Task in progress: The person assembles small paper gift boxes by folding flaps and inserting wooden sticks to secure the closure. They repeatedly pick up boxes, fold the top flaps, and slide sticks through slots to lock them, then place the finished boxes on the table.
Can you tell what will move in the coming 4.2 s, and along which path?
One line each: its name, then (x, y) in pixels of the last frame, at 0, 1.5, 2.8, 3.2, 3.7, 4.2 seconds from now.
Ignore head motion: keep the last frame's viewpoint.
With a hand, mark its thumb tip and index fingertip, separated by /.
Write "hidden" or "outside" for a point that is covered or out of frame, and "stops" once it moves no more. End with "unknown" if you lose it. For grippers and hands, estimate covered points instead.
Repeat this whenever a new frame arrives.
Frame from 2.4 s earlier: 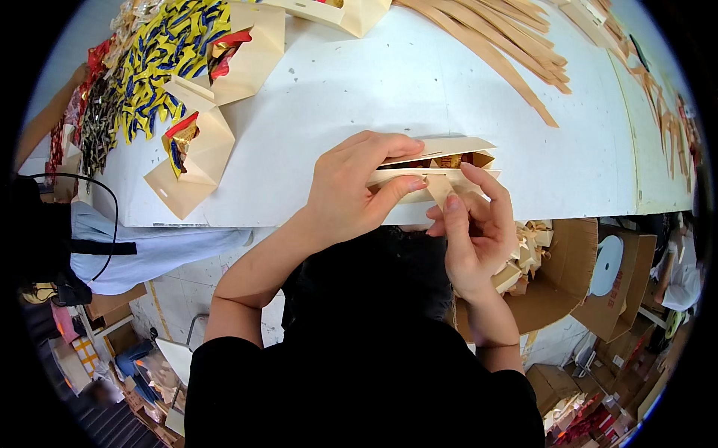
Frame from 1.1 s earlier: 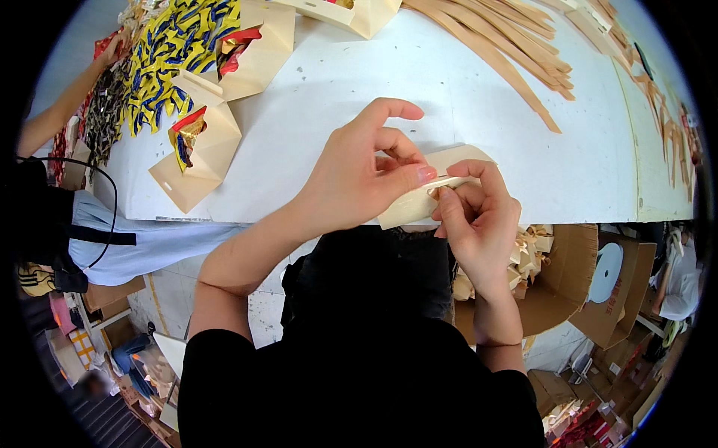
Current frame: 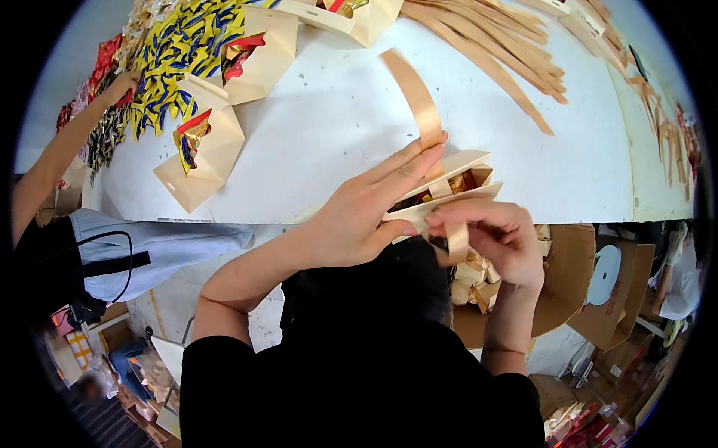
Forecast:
cream paper gift box: (443, 193) (401, 193) (413, 164) (411, 180) stops
tan satin ribbon: (435, 174) (436, 161) (416, 152) (418, 171) (431, 169) (430, 162)
left hand: (417, 229)/(447, 146) (384, 238)/(435, 130) (396, 186)/(388, 183) (397, 201)/(397, 203) (411, 194)/(408, 184) (411, 173)/(418, 158)
right hand: (453, 234)/(439, 207) (446, 153)/(444, 130) (439, 142)/(443, 141) (440, 141)/(444, 117) (438, 153)/(430, 151) (432, 155)/(423, 145)

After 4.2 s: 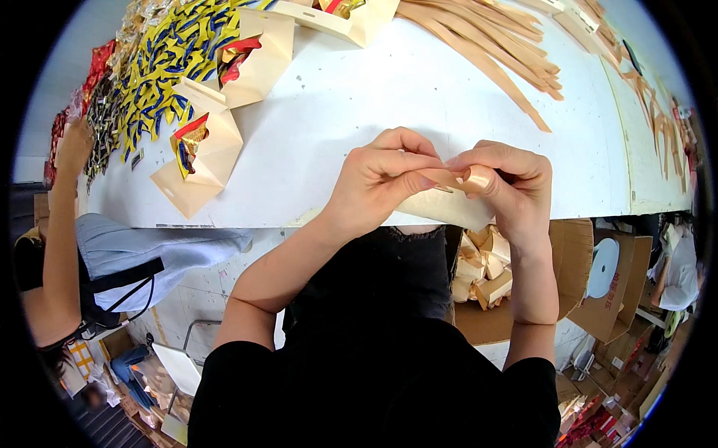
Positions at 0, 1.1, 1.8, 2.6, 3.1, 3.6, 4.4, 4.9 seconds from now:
cream paper gift box: (440, 196) (446, 190) (456, 202) (440, 199) (442, 196) (439, 186) (448, 185) (539, 255)
tan satin ribbon: (454, 179) (455, 179) (463, 191) (451, 175) (469, 183) (464, 188) (445, 173) (526, 287)
left hand: (435, 188)/(442, 174) (440, 183)/(438, 175) (442, 203)/(442, 195) (435, 187)/(436, 180) (445, 195)/(449, 188) (445, 191)/(445, 188) (409, 156)/(398, 157) (505, 238)/(504, 214)
right hand: (460, 174)/(449, 163) (450, 171)/(457, 144) (490, 135)/(488, 124) (454, 195)/(457, 190) (466, 178)/(467, 171) (464, 190)/(472, 182) (502, 191)/(502, 176) (585, 271)/(582, 255)

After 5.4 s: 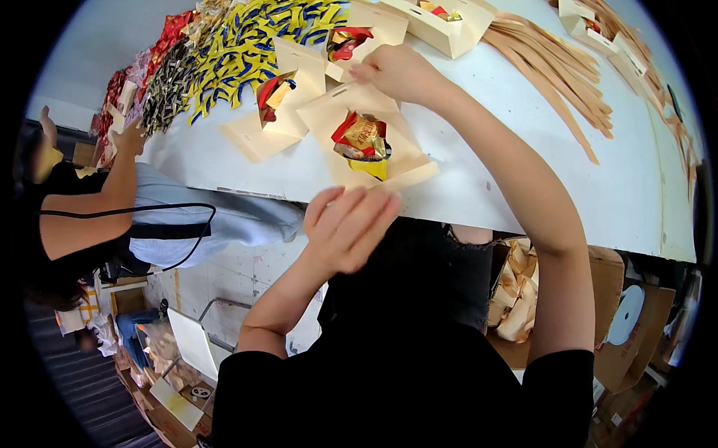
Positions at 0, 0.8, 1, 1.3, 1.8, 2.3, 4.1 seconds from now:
cream paper gift box: (366, 137) (520, 174) (520, 183) (502, 198) (508, 197) (533, 180) (530, 184)
tan satin ribbon: hidden hidden hidden hidden hidden (563, 104) (673, 274)
tan satin ribbon: hidden hidden hidden hidden hidden (528, 94) (548, 115)
left hand: (377, 211)/(391, 202) (515, 179)/(509, 162) (505, 189)/(507, 170) (484, 205)/(493, 189) (497, 205)/(504, 190) (521, 152)/(533, 154) (512, 180)/(523, 170)
right hand: (357, 78)/(373, 80) (538, 177)/(534, 168) (532, 194)/(535, 169) (513, 214)/(520, 197) (535, 77)/(543, 78) (565, 94)/(555, 92) unknown

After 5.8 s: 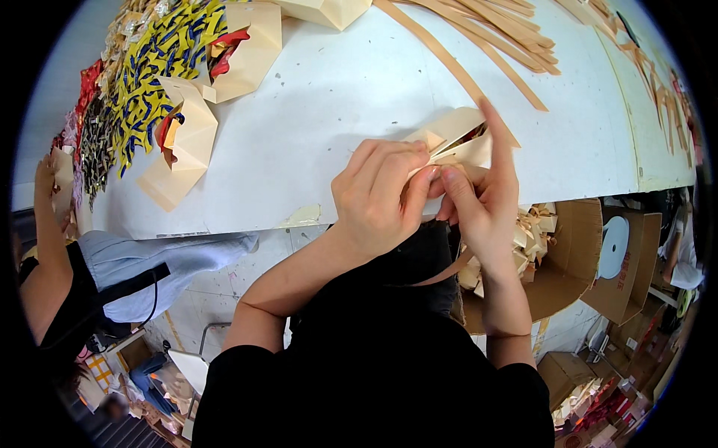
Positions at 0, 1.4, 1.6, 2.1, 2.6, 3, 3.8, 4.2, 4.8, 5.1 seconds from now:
cream paper gift box: (447, 151) (430, 195) (440, 175) (423, 180) (422, 194) (442, 184) (440, 178) (432, 192) (429, 154) (439, 142)
tan satin ribbon: (454, 267) (416, 210) (430, 182) (423, 214) (444, 165) (467, 90) (457, 147) (469, 153) (432, 148) (444, 133)
left hand: (427, 164)/(422, 157) (424, 177)/(466, 141) (397, 169)/(421, 133) (423, 200)/(461, 121) (400, 212)/(447, 91) (411, 203)/(468, 118) (422, 188)/(445, 150) (420, 211)/(461, 116) (393, 150)/(427, 83) (410, 162)/(406, 153)
right hand: (451, 167)/(455, 136) (459, 182)/(428, 178) (513, 182)/(472, 142) (429, 188)/(413, 170) (476, 203)/(453, 200) (463, 125)/(447, 119) (478, 160)/(475, 147) (465, 148)/(464, 118) (468, 157)/(440, 114) (472, 118)/(473, 113)

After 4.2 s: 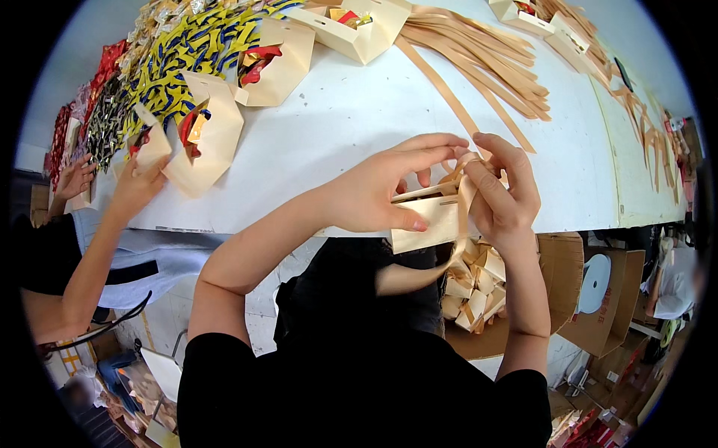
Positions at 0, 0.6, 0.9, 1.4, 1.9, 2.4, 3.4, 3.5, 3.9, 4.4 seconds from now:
cream paper gift box: (430, 216) (430, 183) (439, 174) (462, 178) (452, 165) (449, 173) (446, 176) (450, 185) (444, 183) (423, 171)
tan satin ribbon: (464, 185) (434, 178) (445, 166) (453, 167) (455, 152) (454, 164) (453, 170) (449, 173) (440, 174) (416, 180)
left hand: (418, 232)/(460, 153) (399, 177)/(437, 122) (412, 190)/(411, 181) (434, 185)/(426, 184) (434, 170)/(438, 164) (439, 174)/(445, 153) (437, 178)/(433, 180) (433, 186)/(430, 187) (414, 204)/(402, 203) (414, 208)/(410, 204)
right hand: (461, 180)/(463, 155) (463, 188)/(445, 150) (469, 155)/(470, 151) (513, 120)/(511, 97) (468, 147)/(474, 143) (461, 137)/(469, 137) (461, 136)/(471, 143) (471, 131)/(478, 139) (471, 130)/(479, 135) (443, 174)/(451, 150)

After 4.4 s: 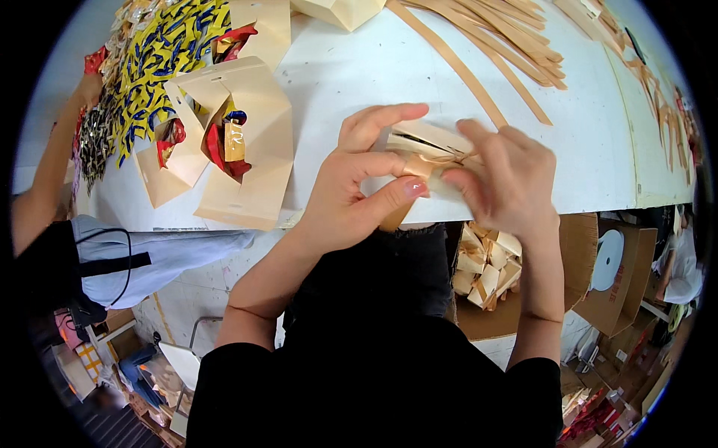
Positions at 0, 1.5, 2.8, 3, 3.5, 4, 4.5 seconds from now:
cream paper gift box: (432, 155) (442, 174) (460, 186) (450, 176) (449, 173) (448, 171) (461, 160)
tan satin ribbon: (424, 166) (442, 186) (450, 150) (465, 149) (466, 154) (475, 156) (469, 137)
left hand: (421, 199)/(417, 194) (421, 175)/(438, 176) (447, 168)/(449, 161) (445, 158)/(445, 144) (448, 170)/(455, 156) (458, 159)/(462, 140) (413, 115)/(413, 117)
right hand: (455, 157)/(464, 130) (470, 173)/(471, 173) (478, 142)/(460, 124) (472, 183)/(474, 172) (467, 157)/(467, 130) (467, 154)/(470, 132) (517, 142)/(514, 142)

